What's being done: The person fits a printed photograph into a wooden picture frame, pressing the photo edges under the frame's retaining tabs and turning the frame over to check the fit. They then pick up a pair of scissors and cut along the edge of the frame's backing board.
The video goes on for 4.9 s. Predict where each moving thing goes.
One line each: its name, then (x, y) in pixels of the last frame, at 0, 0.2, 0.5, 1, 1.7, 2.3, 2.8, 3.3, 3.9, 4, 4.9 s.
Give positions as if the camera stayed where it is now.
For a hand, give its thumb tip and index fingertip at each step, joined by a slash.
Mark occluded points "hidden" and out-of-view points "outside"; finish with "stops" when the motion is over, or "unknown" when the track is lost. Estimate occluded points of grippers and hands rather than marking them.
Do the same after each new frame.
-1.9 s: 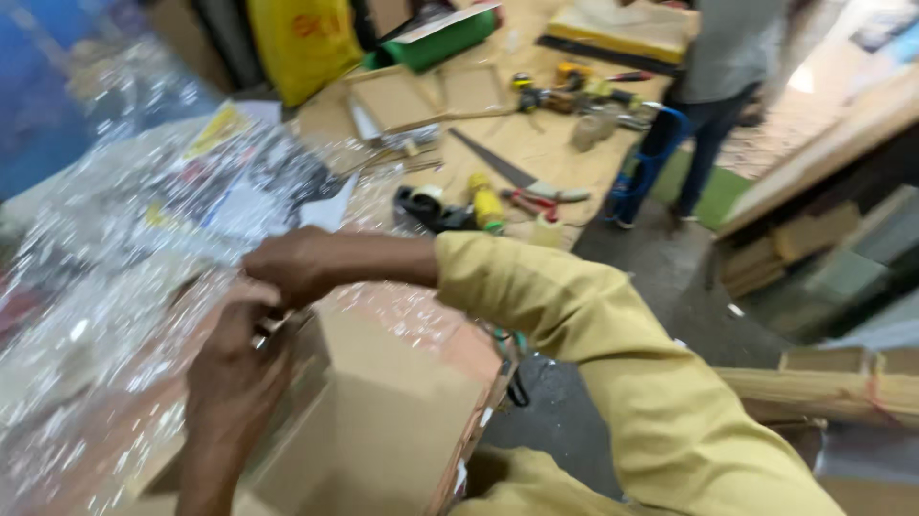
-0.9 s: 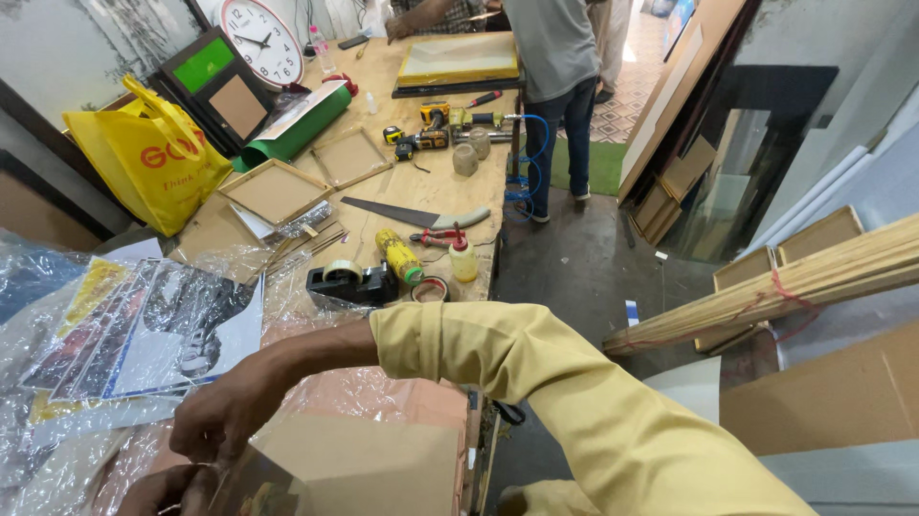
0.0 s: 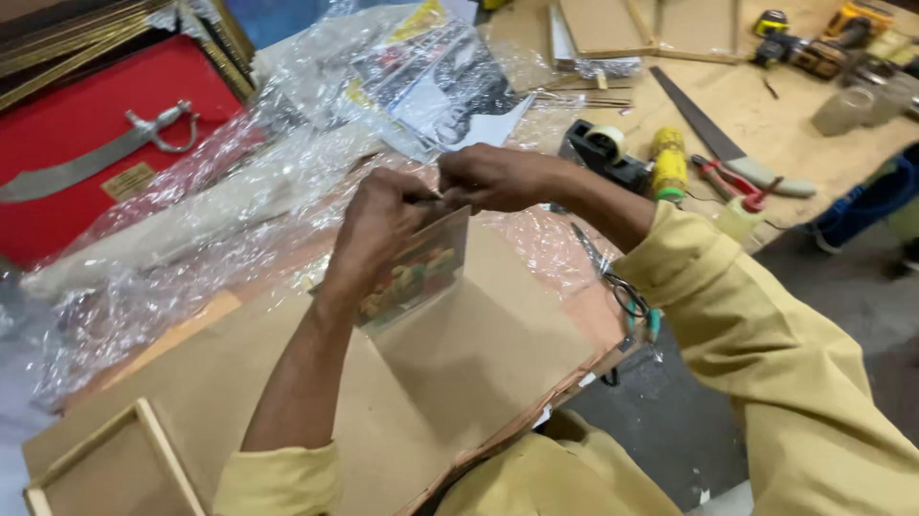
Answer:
wooden frame with family photograph: (406, 272) (405, 271) (410, 272) (411, 267) (410, 273) (397, 270) (407, 263) (385, 238) (375, 232) (372, 240) (366, 241)
left hand: (441, 205)/(434, 201) (443, 193)/(425, 201) (437, 185)/(420, 207) (437, 194)/(421, 202) (415, 185)/(408, 168) (433, 208)/(415, 203) (419, 221)/(409, 204) (321, 194)/(321, 194) (297, 160)/(291, 178) (290, 161)/(281, 184) unknown
right hand: (446, 201)/(454, 190) (445, 194)/(446, 186) (451, 183)/(456, 184) (438, 178)/(461, 189) (452, 213)/(450, 187) (450, 218)/(441, 184) (458, 218)/(467, 203) (446, 210)/(443, 181) (451, 258)/(445, 219) stops

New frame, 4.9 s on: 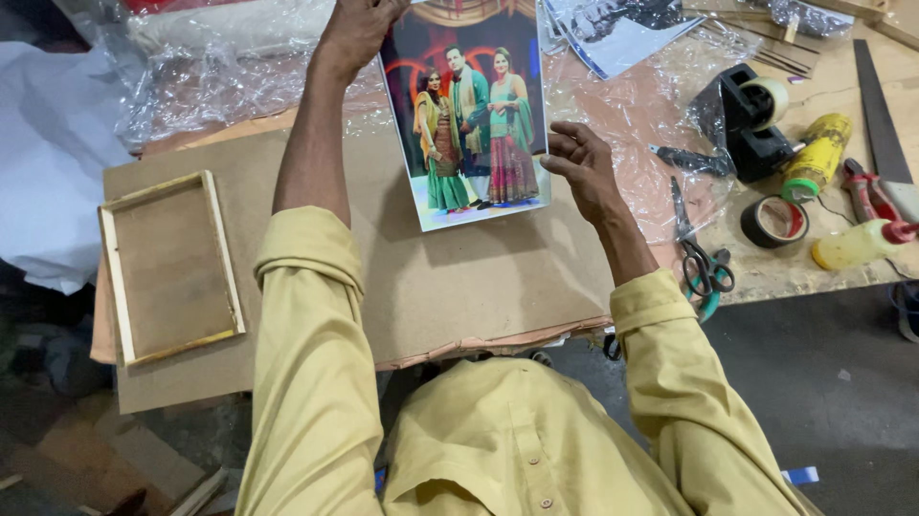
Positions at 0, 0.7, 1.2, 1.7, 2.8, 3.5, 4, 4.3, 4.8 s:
wooden frame with family photograph: (465, 107) (461, 106) (455, 109) (456, 114) (456, 116) (455, 118) (455, 118) (455, 117) (455, 71)
right hand: (545, 161)/(551, 126) (544, 158)/(549, 123) (543, 159)/(547, 123) (542, 161)/(545, 126) (539, 162)/(541, 128) (541, 161)/(542, 128) (543, 162)/(542, 131) (551, 157)/(548, 128) (552, 115)/(577, 73)

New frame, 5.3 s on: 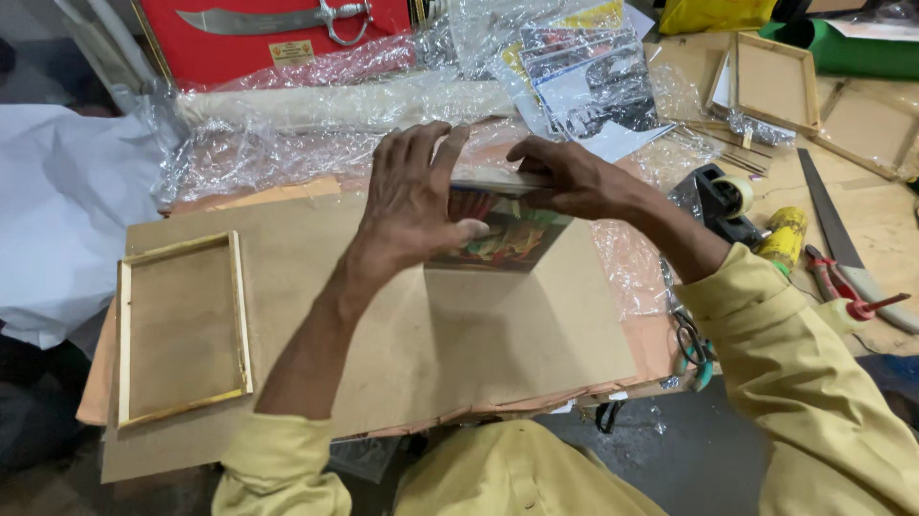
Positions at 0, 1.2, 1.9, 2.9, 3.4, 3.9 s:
left hand: (475, 228)/(450, 132) (427, 176)/(444, 151) (444, 143)/(391, 145) (496, 173)/(492, 157) (493, 161)/(487, 160) (510, 146)/(483, 163)
right hand: (523, 203)/(509, 158) (474, 188)/(475, 141) (519, 180)/(512, 170) (514, 167)/(516, 158) (529, 170)/(531, 157) (530, 144)/(533, 154)

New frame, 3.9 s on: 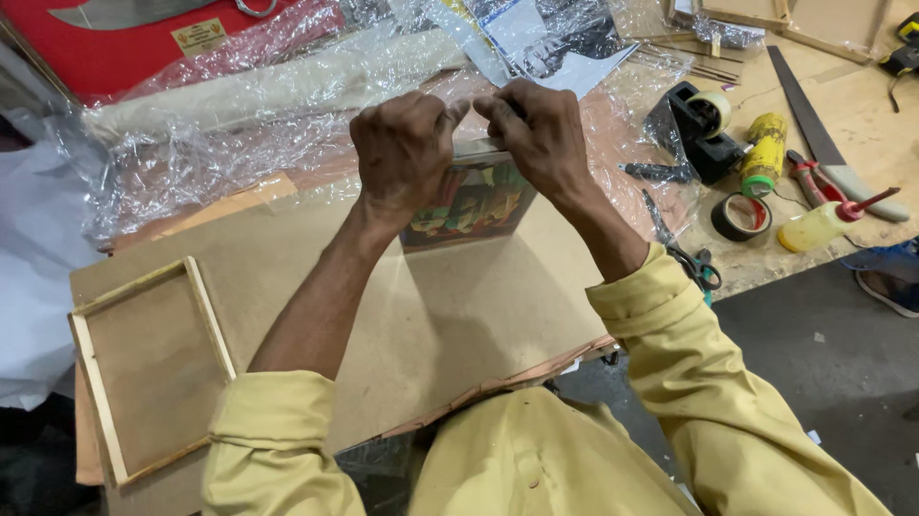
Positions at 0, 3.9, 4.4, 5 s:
wooden frame with family photograph: (462, 196) hidden (518, 196) (514, 185)

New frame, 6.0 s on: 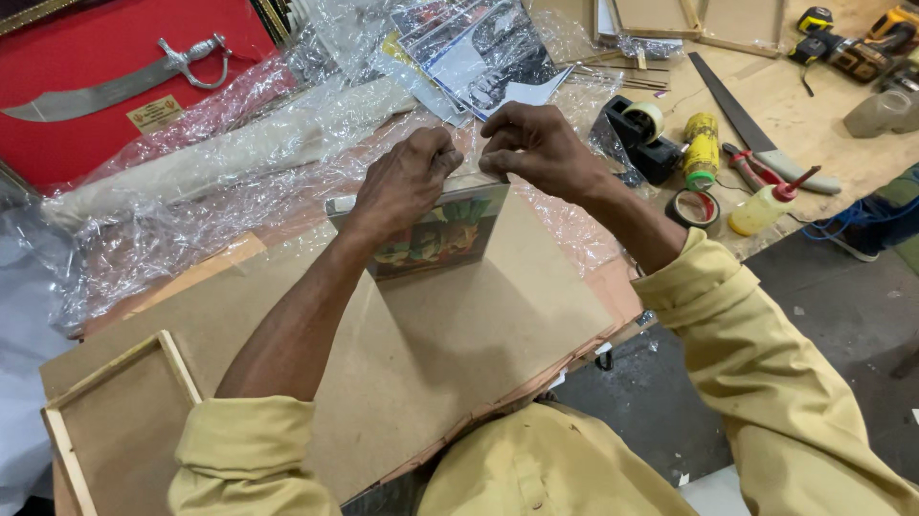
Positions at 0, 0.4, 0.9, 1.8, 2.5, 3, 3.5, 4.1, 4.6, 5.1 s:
wooden frame with family photograph: (428, 229) (430, 226) (428, 220) (429, 222) (426, 224) (421, 218) (420, 209) (415, 209) (420, 266) (421, 334)
left hand: (459, 154)/(444, 163) (479, 175)/(453, 169) (473, 141)/(470, 142) (472, 140)/(459, 160) (442, 117)/(439, 116) (464, 152)/(451, 140) (428, 172)/(422, 151) (372, 178)/(369, 168) (388, 302)/(368, 283) (465, 422)/(453, 421)
right hand: (489, 158)/(487, 139) (518, 114)/(514, 81) (487, 152)/(481, 135) (481, 132)/(495, 150) (475, 183)/(482, 149) (479, 178)/(474, 148) (476, 176)/(476, 152) (470, 171)/(468, 97) (447, 270)/(430, 251) (564, 321)/(574, 287)

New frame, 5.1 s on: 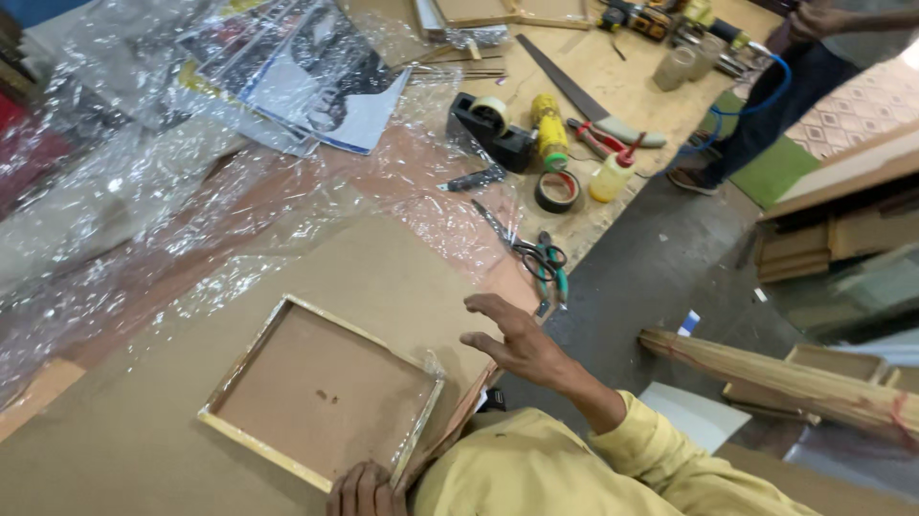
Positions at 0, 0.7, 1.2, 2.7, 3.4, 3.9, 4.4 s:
wooden frame with family photograph: (322, 397) (319, 379) (312, 363) (314, 374) (324, 369) (313, 376) (313, 385)
right hand: (462, 343)/(462, 304) (456, 454)/(433, 435) unknown

